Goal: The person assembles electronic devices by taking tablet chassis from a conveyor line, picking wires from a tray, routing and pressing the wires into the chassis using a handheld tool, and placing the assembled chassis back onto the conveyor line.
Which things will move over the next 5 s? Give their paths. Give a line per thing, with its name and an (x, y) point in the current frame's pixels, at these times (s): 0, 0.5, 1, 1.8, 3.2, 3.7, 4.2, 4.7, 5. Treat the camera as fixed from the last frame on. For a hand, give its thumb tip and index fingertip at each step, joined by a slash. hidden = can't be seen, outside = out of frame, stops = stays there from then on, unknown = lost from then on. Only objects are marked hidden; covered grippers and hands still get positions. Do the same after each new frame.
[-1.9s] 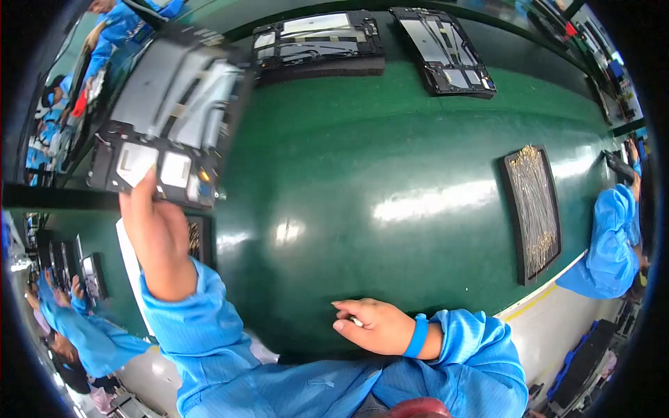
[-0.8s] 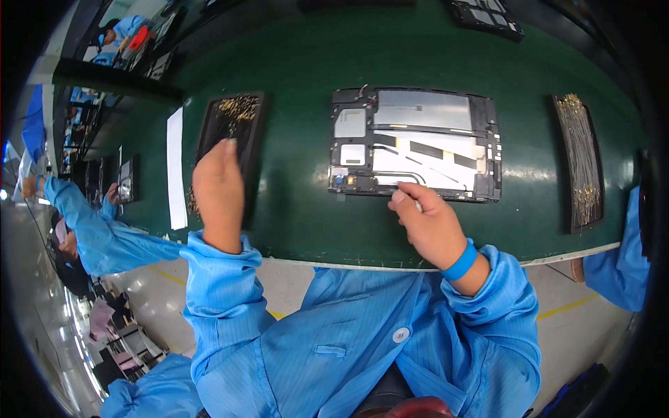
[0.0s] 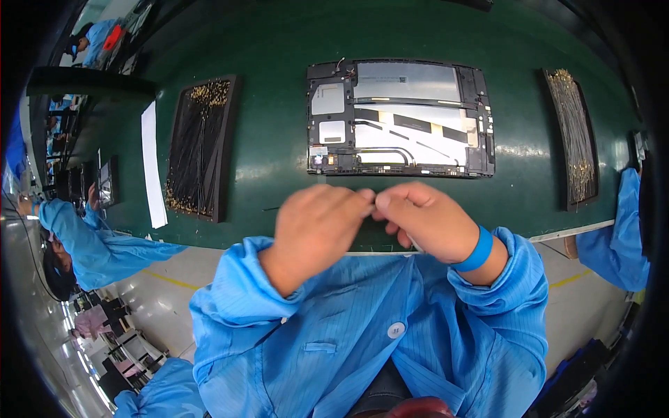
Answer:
white handheld pressing tool: (415, 243) (410, 168) (397, 160) (400, 151) hidden hidden hidden (466, 165) (456, 158)
thin black wire: (274, 208) (280, 197) (278, 193) (325, 180) hidden hidden (371, 77) stops
thin gray wire: hidden hidden hidden hidden hidden (570, 197) (381, 195) (348, 141) (347, 144)
left hand: (355, 212)/(365, 195) (361, 182)/(368, 167) (360, 182)/(368, 165) (312, 171)/(328, 181) (301, 166)/(329, 172) (309, 171)/(332, 173) (419, 261)/(438, 247) (406, 171)/(411, 163) (407, 173)/(412, 163)
right hand: (382, 201)/(376, 212) (436, 135)/(428, 113) (416, 142)/(417, 120) (419, 107)/(405, 107) (566, 147)/(561, 147) (572, 212)/(565, 213) (443, 253)/(435, 265) (495, 140)/(491, 119) (474, 148)/(477, 128)

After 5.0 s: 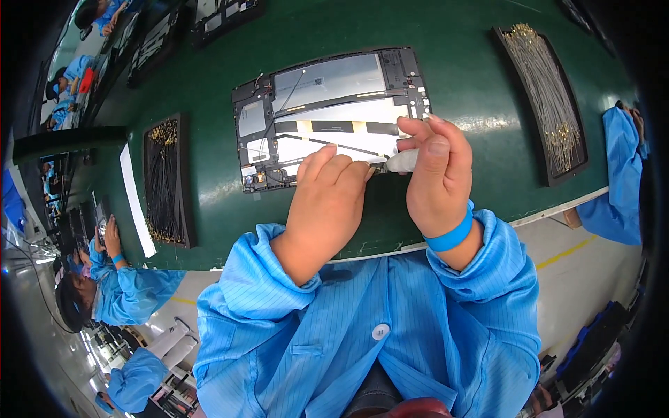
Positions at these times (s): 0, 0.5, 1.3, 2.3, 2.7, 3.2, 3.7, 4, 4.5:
open tablet chassis: (330, 119) (330, 119) (338, 68) (204, 18) stops
open tablet chassis: (224, 15) (224, 15) (224, 15) (169, 30) (349, 165) (355, 132) (343, 125) stops
white handheld pressing tool: (403, 161) (430, 153) (467, 142) (349, 217) (361, 228) (374, 239) (385, 250) (393, 258) (351, 178)
thin black wire: hidden hidden hidden hidden hidden hidden (309, 189) (263, 237) (255, 220)
left hand: (362, 179)/(365, 168) (357, 186)/(364, 171) (215, 88)/(233, 87) (136, 110)/(149, 91) (182, 170)/(178, 172) (171, 170)/(174, 169) (278, 210)/(270, 203) (328, 233)/(326, 224) (318, 195)/(316, 184)
right hand: (422, 147)/(425, 122) (373, 160)/(378, 157) (439, 77)/(432, 96) (321, 195)/(323, 171) (340, 262)/(331, 242) (346, 195)/(345, 183) (324, 199)/(323, 197) (348, 224)/(346, 229) (352, 138)/(356, 119)

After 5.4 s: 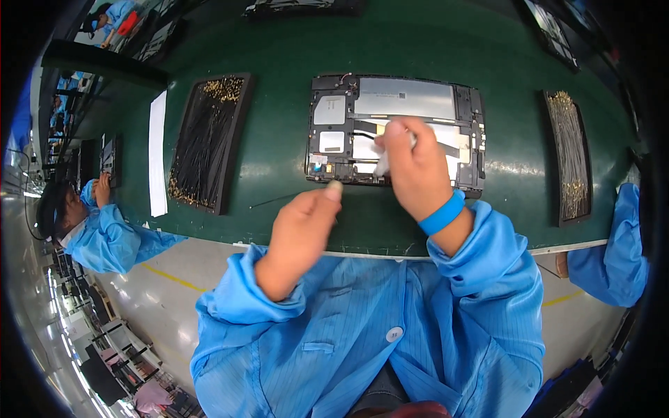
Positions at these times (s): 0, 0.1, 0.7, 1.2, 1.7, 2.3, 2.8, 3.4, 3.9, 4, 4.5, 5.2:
open tablet chassis: (396, 133) (396, 133) (396, 133) (396, 133) (396, 133) (396, 133) (396, 133) (396, 133) (396, 133) (396, 133) (396, 133) (363, 100)
white handheld pressing tool: (385, 162) (383, 162) (384, 167) hidden hidden hidden hidden (456, 205) (441, 173) (441, 174) (445, 182) (450, 193)
thin black wire: (282, 198) (294, 196) (341, 190) (345, 144) (348, 97) (348, 97) (348, 97) (348, 97) (348, 97) (348, 97) (348, 97) hidden
thin gray wire: hidden hidden hidden hidden hidden (571, 183) (579, 210) (318, 136) (315, 145) (317, 146) (322, 145) hidden
left hand: (335, 192)/(340, 194) (297, 183)/(316, 191) (344, 202)/(350, 199) (305, 181)/(313, 183) (282, 170)/(300, 177) (287, 170)/(301, 178) (363, 231)/(363, 206) (395, 178)/(396, 173) (396, 184)/(399, 175) (396, 183)/(399, 176) (391, 187)/(396, 175) (264, 118)/(262, 114)
right hand: (385, 134)/(386, 135) (394, 123)/(389, 123) (394, 117)/(387, 110) (327, 155)/(329, 152) (579, 191)/(581, 191) (578, 187)/(574, 187) (577, 228)/(574, 221) (473, 165)/(459, 154) (462, 164)/(466, 143) (461, 164)/(465, 143) (400, 165)/(408, 159) (434, 133)/(428, 163)

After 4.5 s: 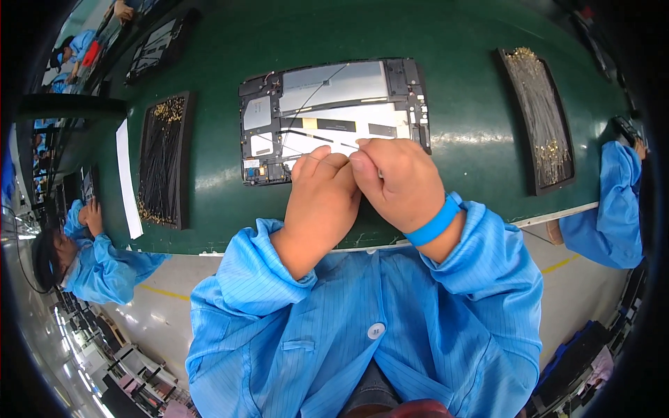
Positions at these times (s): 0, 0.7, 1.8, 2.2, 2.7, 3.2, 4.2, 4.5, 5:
open tablet chassis: (334, 121) (310, 92) (154, 48) stops
open tablet chassis: outside outside outside (330, 77) (348, 134) stops
white handheld pressing tool: (408, 170) (416, 180) (369, 38) (364, 85) (354, 158) (343, 233) (376, 251) (377, 254) (357, 177)
thin black wire: hidden hidden hidden hidden hidden (162, 141) (248, 211) (246, 213) (242, 202)
left hand: (355, 181)/(359, 168) (224, 130)/(224, 125) (270, 128)/(263, 119) (276, 111)/(290, 92) (172, 148)/(172, 152) (160, 147)/(161, 153) (322, 224)/(328, 211) (321, 225)/(326, 211) (317, 193)/(318, 181)
right hand: (354, 160)/(363, 152) (391, 121)/(390, 151) outside/(364, 11) (303, 226)/(304, 219) (308, 246)/(308, 240) (299, 202)/(299, 201) (347, 210)/(339, 220) (346, 216)/(337, 222) (373, 140)/(366, 122)

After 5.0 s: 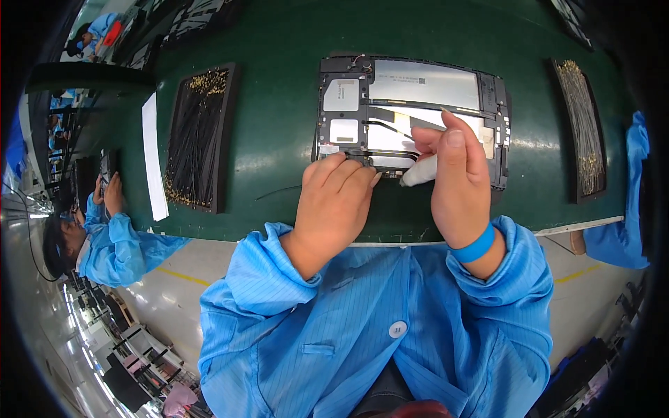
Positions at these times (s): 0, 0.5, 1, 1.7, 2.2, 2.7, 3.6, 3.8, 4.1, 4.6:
white handheld pressing tool: (420, 171) (408, 168) (408, 164) (408, 160) (404, 165) (402, 166) (406, 161) (406, 161) (403, 163) (402, 164)
right hand: (443, 135)/(430, 115) (430, 151)/(426, 135) (385, 163)/(390, 161) (425, 121)/(414, 118) (419, 138)/(411, 129) (416, 141)/(409, 132) (426, 130)/(416, 124) (427, 130)/(418, 124) (422, 135)/(415, 127) (416, 139)/(410, 131)

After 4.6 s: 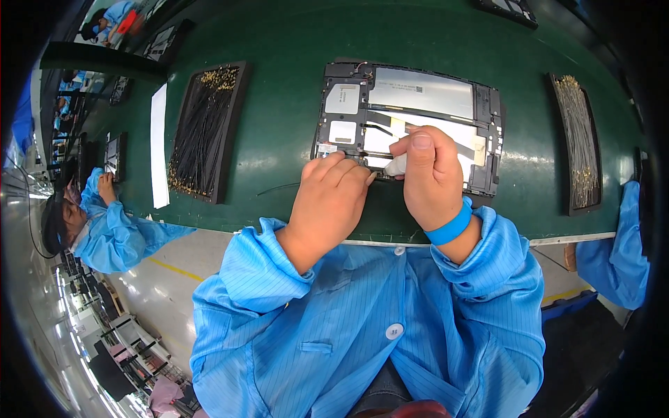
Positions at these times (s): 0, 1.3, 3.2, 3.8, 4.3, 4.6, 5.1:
white handheld pressing tool: (396, 165) (403, 152) hidden (446, 265) (488, 191) (482, 185) (474, 185)
thin black wire: (285, 186) (370, 198) hidden hidden hidden hidden hidden
thin gray wire: hidden hidden hidden (364, 202) (389, 118) (377, 144) (372, 138)
left hand: (366, 184)/(367, 175) (347, 214)/(349, 202) (387, 204)/(389, 190) (409, 247)/(413, 235) (431, 195)/(437, 182) stops
right hand: (410, 142)/(406, 135) (427, 109)/(412, 109) (615, 98)/(597, 104) (426, 234)/(423, 245) (526, 162)/(509, 145) (513, 174)/(509, 152) (488, 178)/(493, 161)

